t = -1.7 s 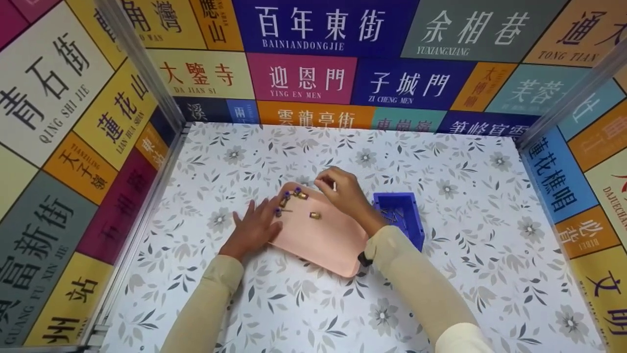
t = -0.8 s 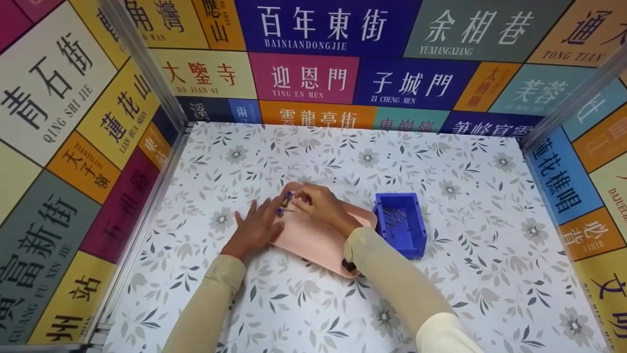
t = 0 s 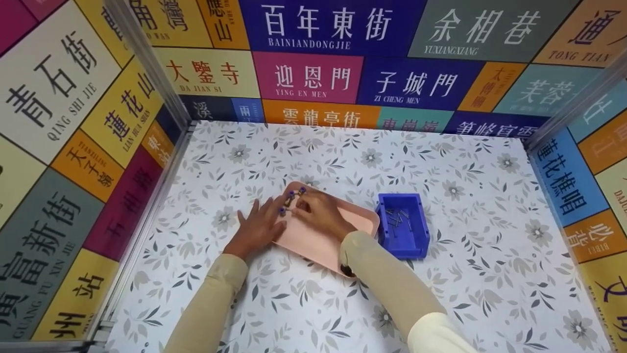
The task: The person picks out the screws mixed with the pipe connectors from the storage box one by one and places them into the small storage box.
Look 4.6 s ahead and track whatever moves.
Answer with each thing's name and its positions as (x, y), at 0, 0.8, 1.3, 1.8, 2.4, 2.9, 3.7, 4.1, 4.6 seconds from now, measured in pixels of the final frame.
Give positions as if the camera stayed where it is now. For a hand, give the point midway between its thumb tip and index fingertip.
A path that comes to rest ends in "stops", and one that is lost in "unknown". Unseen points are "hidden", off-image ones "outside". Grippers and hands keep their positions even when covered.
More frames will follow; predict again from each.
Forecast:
thin dark metal screw: (290, 210) (291, 210) (291, 210) (291, 211) (291, 213) (297, 206) (323, 190) (343, 184) (380, 186)
right hand: (301, 204) (300, 206) (299, 204) (300, 204) (303, 207) (310, 198) (335, 187) (356, 182) (392, 184)

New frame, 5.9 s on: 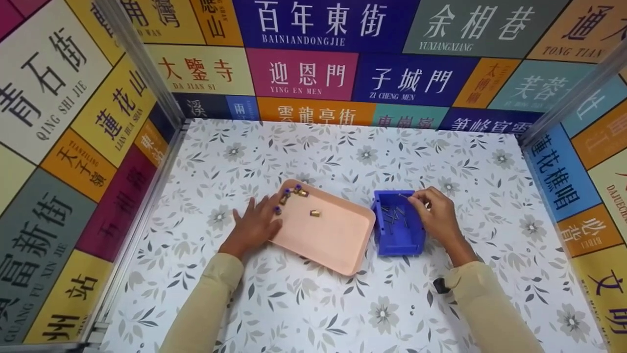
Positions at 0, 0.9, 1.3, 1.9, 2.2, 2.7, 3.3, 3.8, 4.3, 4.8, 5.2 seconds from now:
right hand: (417, 195) (416, 196) (410, 194) (378, 183) (352, 182) (322, 182) (302, 183) (294, 186) stops

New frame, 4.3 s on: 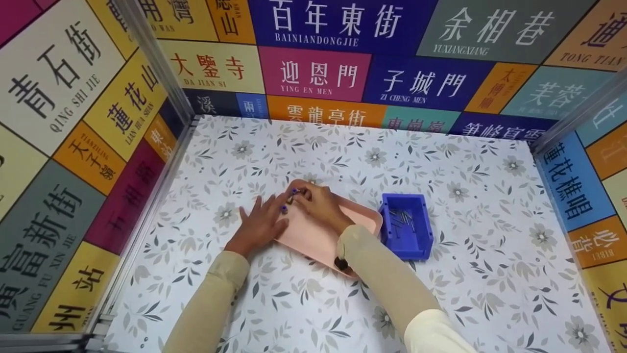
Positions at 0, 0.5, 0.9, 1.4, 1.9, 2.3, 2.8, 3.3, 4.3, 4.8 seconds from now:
thin dark metal screw: hidden hidden hidden hidden hidden hidden hidden hidden (309, 182) (329, 178)
right hand: (302, 188) (300, 188) (301, 190) (304, 195) (308, 189) (307, 187) (304, 188) (305, 190) (316, 182) (338, 176)

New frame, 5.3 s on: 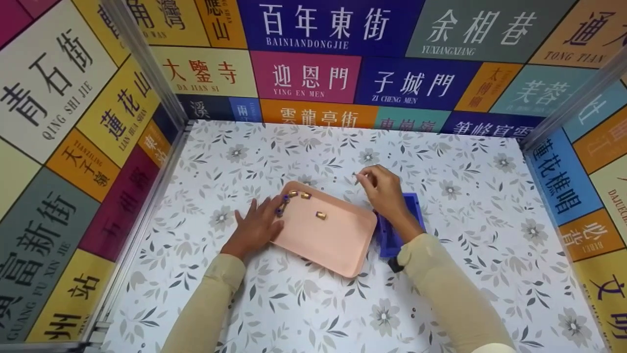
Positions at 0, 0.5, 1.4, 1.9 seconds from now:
thin dark metal screw: (356, 175) (390, 180) hidden hidden
right hand: (364, 172) (398, 179) (408, 192) (409, 193)

